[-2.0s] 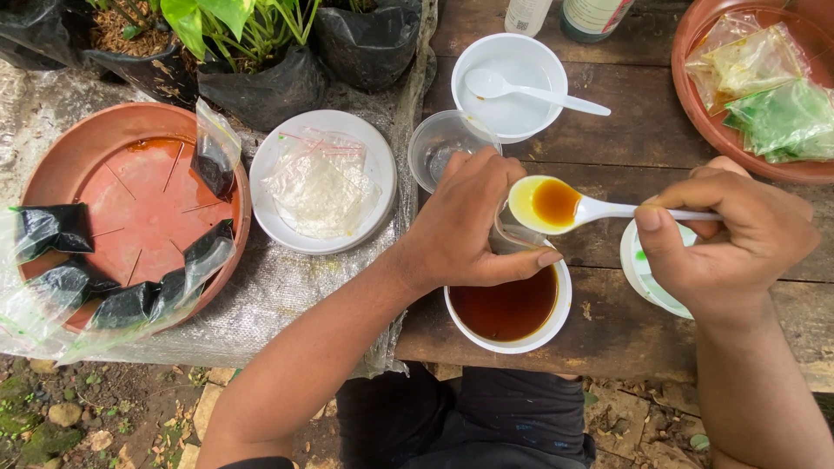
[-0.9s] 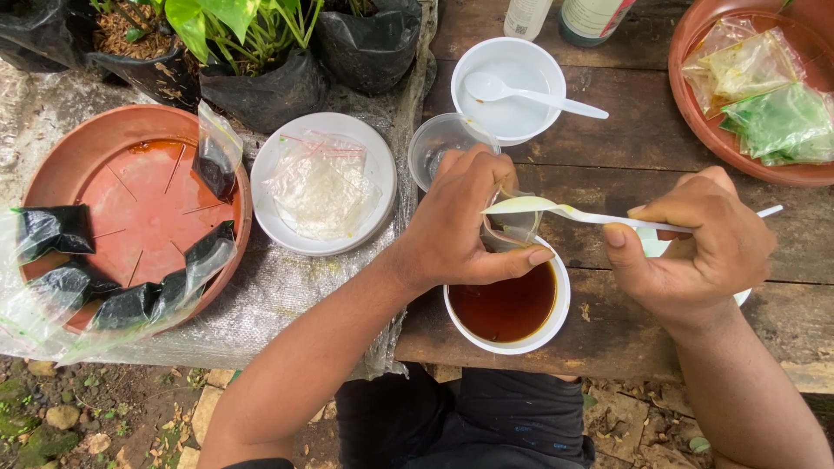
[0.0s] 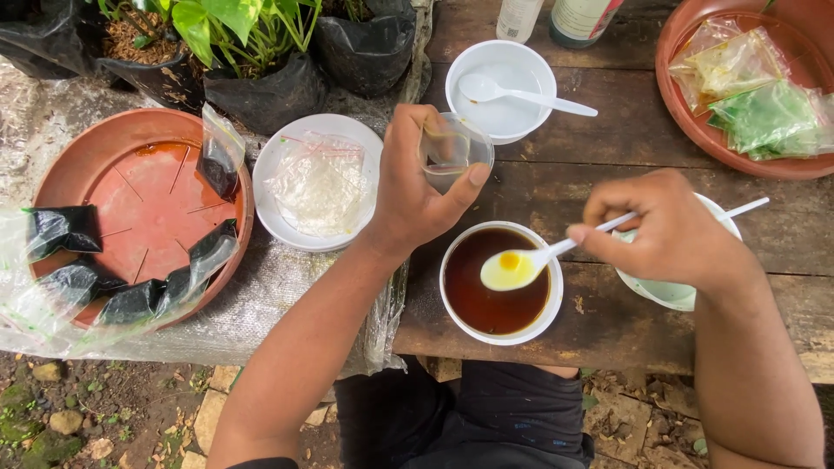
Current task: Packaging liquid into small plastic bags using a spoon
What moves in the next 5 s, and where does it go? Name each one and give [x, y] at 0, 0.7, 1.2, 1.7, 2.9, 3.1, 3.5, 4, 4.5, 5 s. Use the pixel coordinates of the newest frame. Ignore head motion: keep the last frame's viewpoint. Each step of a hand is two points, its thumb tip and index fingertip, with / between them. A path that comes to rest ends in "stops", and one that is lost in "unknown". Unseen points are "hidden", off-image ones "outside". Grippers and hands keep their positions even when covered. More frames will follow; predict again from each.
white plastic spoon stained yellow: [556, 249] [540, 264] [536, 251] [537, 253] [598, 209] [591, 204] [584, 209] [584, 209] [593, 209] [566, 232]
small clear zip bag: [446, 152] [463, 161] [464, 162] [465, 162] [509, 234] [509, 230] [509, 232] [509, 226] [500, 221] [448, 152]
left hand: [483, 167]/[442, 140] [498, 186]/[456, 153] [501, 187]/[458, 156] [502, 188]/[457, 156] [546, 258]/[513, 198] [547, 259]/[522, 190] [545, 257]/[520, 193] [544, 253]/[507, 198] [535, 243]/[497, 190] [484, 173]/[446, 147]
right hand: [571, 232]/[589, 243] [547, 254]/[579, 259] [546, 244]/[574, 247] [548, 245]/[576, 247] [628, 196]/[639, 210] [619, 196]/[631, 204] [607, 209]/[628, 204] [607, 214]/[634, 211] [622, 213]/[643, 205] [591, 221]/[601, 228]

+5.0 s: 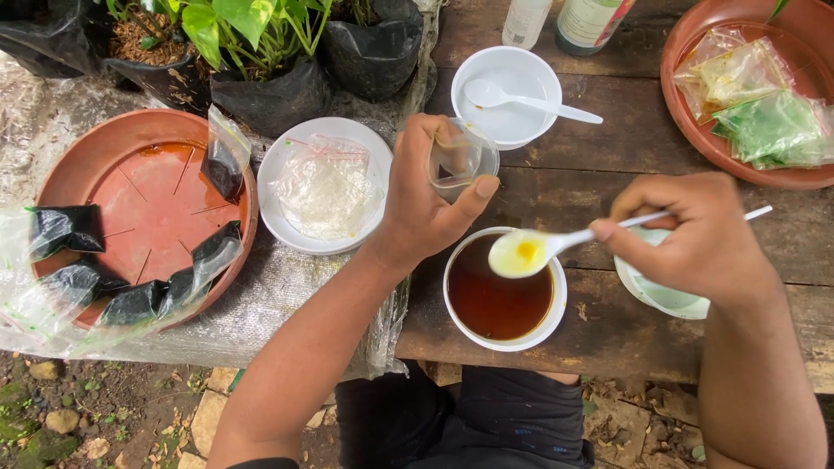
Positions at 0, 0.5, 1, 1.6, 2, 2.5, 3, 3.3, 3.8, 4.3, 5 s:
white plastic spoon stained yellow: [571, 240] [543, 277] [538, 264] [535, 252] [536, 251] [555, 274] [588, 275] [598, 243] [594, 216] [589, 224] [589, 237]
small clear zip bag: [455, 159] [466, 163] [468, 165] [470, 167] [470, 167] [486, 188] [520, 227] [522, 223] [522, 240] [516, 231] [462, 177]
left hand: [491, 181]/[453, 154] [499, 187]/[459, 157] [502, 191]/[461, 159] [502, 191]/[463, 163] [504, 192]/[463, 162] [521, 212]/[482, 171] [553, 257]/[511, 208] [552, 274]/[518, 218] [554, 272]/[521, 216] [547, 263]/[509, 208] [498, 204]/[458, 169]
right hand: [596, 228]/[606, 236] [552, 266]/[580, 274] [548, 256]/[572, 260] [546, 247]/[578, 251] [546, 247]/[577, 251] [567, 264]/[594, 266] [608, 259]/[627, 256] [625, 230]/[635, 226] [620, 220]/[645, 207] [611, 227]/[643, 219] [611, 281]/[608, 261]

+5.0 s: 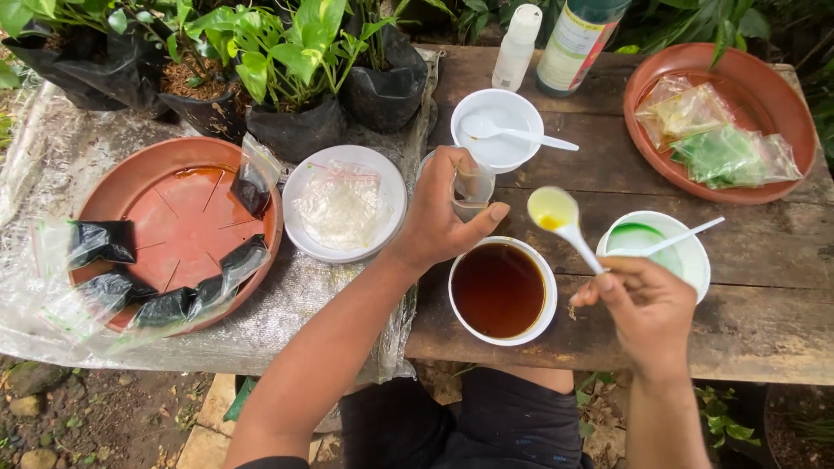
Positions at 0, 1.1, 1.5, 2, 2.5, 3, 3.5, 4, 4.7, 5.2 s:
white plastic spoon stained yellow: [577, 241] [553, 276] [549, 281] [543, 294] [543, 303] [586, 288] [625, 227] [645, 229] [563, 204] [619, 164]
small clear zip bag: [472, 186] [482, 193] [478, 197] [479, 200] [482, 196] [485, 198] [483, 191] [484, 188] [495, 206] [485, 188]
left hand: [502, 207]/[467, 180] [511, 212]/[477, 182] [520, 217]/[473, 180] [518, 216]/[472, 184] [522, 221]/[474, 184] [522, 226]/[476, 186] [520, 218]/[480, 181] [519, 214]/[474, 181] [530, 230]/[487, 186] [522, 215]/[477, 179]
right hand: [598, 277]/[595, 261] [600, 287]/[581, 277] [595, 288]/[575, 280] [595, 294]/[574, 294] [598, 299]/[577, 306] [655, 302]/[637, 297] [719, 215]/[688, 224] [748, 221]/[713, 229] [607, 216]/[583, 218] [708, 115]/[676, 136]

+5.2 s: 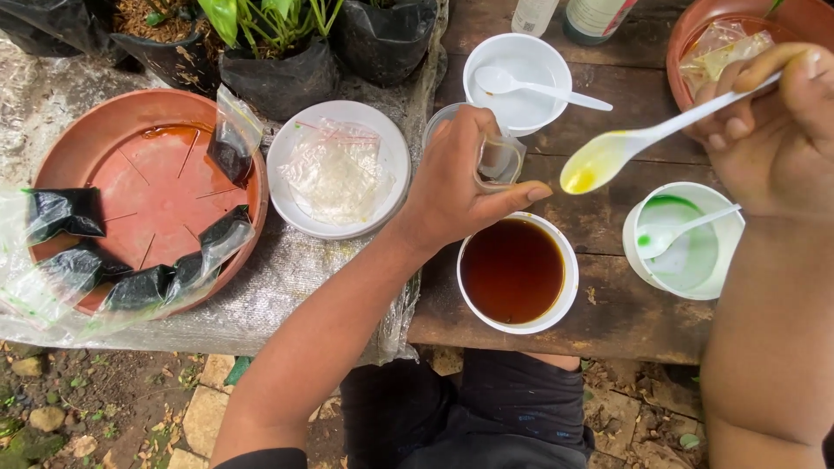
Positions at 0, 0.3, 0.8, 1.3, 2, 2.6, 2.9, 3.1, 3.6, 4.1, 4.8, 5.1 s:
white plastic spoon stained yellow: [662, 129] [595, 203] [548, 213] [545, 239] [554, 248] [635, 211] [631, 162] [626, 149] [614, 171] [623, 167] [558, 233] [540, 220]
small clear zip bag: [499, 159] [494, 153] [498, 162] [499, 164] [501, 164] [508, 172] [512, 178] [509, 180] [508, 181] [502, 174] [484, 143] [488, 145]
left hand: [543, 193]/[490, 147] [537, 188]/[485, 144] [544, 193]/[492, 148] [541, 196]/[491, 149] [544, 196]/[493, 148] [552, 204]/[500, 154] [550, 211]/[505, 162] [554, 211]/[504, 162] [551, 204]/[501, 157] [549, 198]/[503, 151] [526, 160]/[472, 132] [531, 167]/[477, 137]
right hand: [791, 68]/[741, 95] [648, 145]/[621, 167] [583, 167]/[560, 193] [562, 189]/[550, 225] [569, 191]/[560, 226] [701, 129]/[672, 166] [747, 113]/[697, 137] [757, 120]/[702, 134] [752, 198]/[698, 183] [768, 183]/[711, 170] [599, 144]/[581, 189] [593, 149]/[564, 188]

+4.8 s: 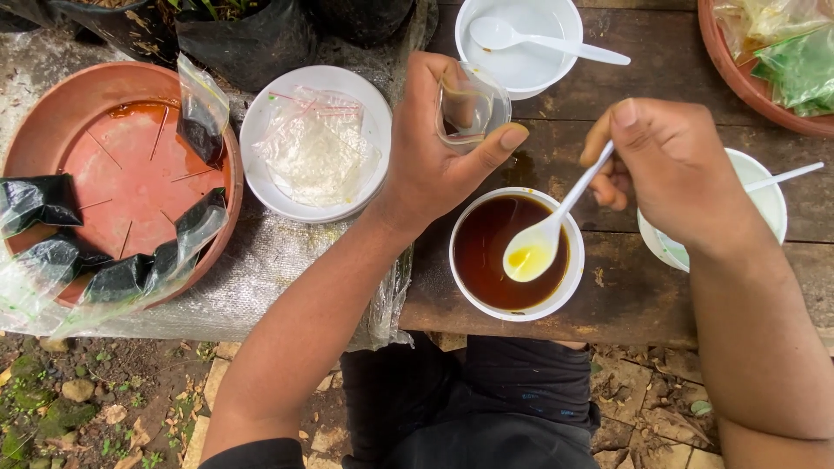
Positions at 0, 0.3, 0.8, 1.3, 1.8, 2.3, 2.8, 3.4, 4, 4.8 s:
white plastic spoon stained yellow: [562, 211] [541, 197] [536, 187] [523, 208] [522, 233] [530, 241] [613, 208] [641, 86] [614, 110] [666, 109]
small clear zip bag: [469, 111] [475, 113] [478, 113] [476, 114] [478, 115] [479, 116] [487, 126] [500, 142] [496, 142] [487, 126]
left hand: [518, 130]/[457, 97] [525, 138]/[463, 103] [527, 141]/[464, 103] [526, 141]/[466, 105] [529, 144]/[466, 108] [529, 147]/[467, 107] [536, 156]/[474, 113] [550, 174]/[492, 124] [548, 173]/[493, 116] [536, 156]/[478, 108]
right hand: [611, 106]/[589, 159] [603, 112]/[570, 159] [602, 110]/[566, 152] [580, 129]/[546, 172] [561, 154]/[535, 202] [564, 155]/[543, 208] [707, 78]/[649, 144] [830, 43]/[729, 66] [815, 112]/[716, 105] outside/[765, 79]

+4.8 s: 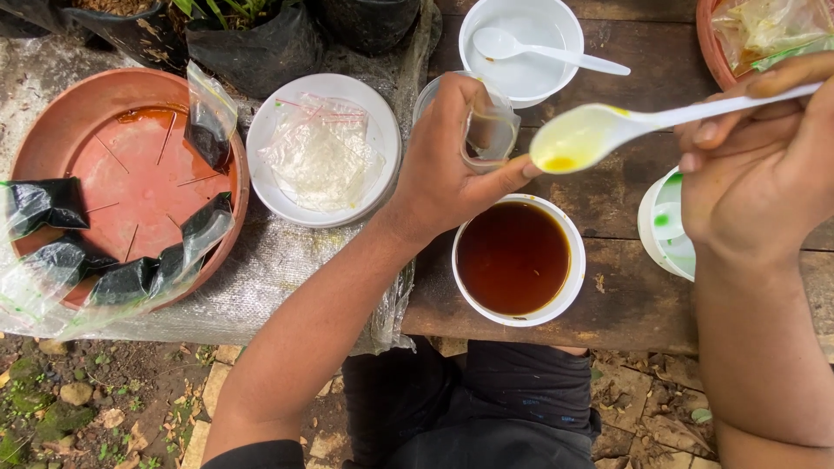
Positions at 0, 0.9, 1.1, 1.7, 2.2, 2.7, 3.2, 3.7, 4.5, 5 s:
white plastic spoon stained yellow: [665, 119] [548, 192] [547, 187] [532, 219] [530, 248] [537, 247] [589, 233] [626, 139] [624, 127] [603, 152]
small clear zip bag: [490, 134] [479, 123] [480, 124] [482, 125] [482, 125] [482, 128] [494, 139] [506, 156] [503, 154] [497, 147]
left hand: [538, 164]/[481, 116] [531, 149]/[469, 112] [531, 150]/[469, 113] [534, 153]/[471, 115] [535, 154]/[471, 114] [535, 157]/[474, 118] [543, 168]/[482, 125] [556, 192]/[505, 141] [552, 182]/[506, 124] [550, 177]/[489, 128]
right hand: outside/[760, 91] [613, 102]/[585, 149] [616, 99]/[584, 145] [576, 136]/[552, 179] [554, 172]/[540, 222] [560, 165]/[549, 216] [638, 125]/[610, 175] [780, 55]/[707, 99] [808, 144]/[725, 124] [773, 207]/[691, 164]

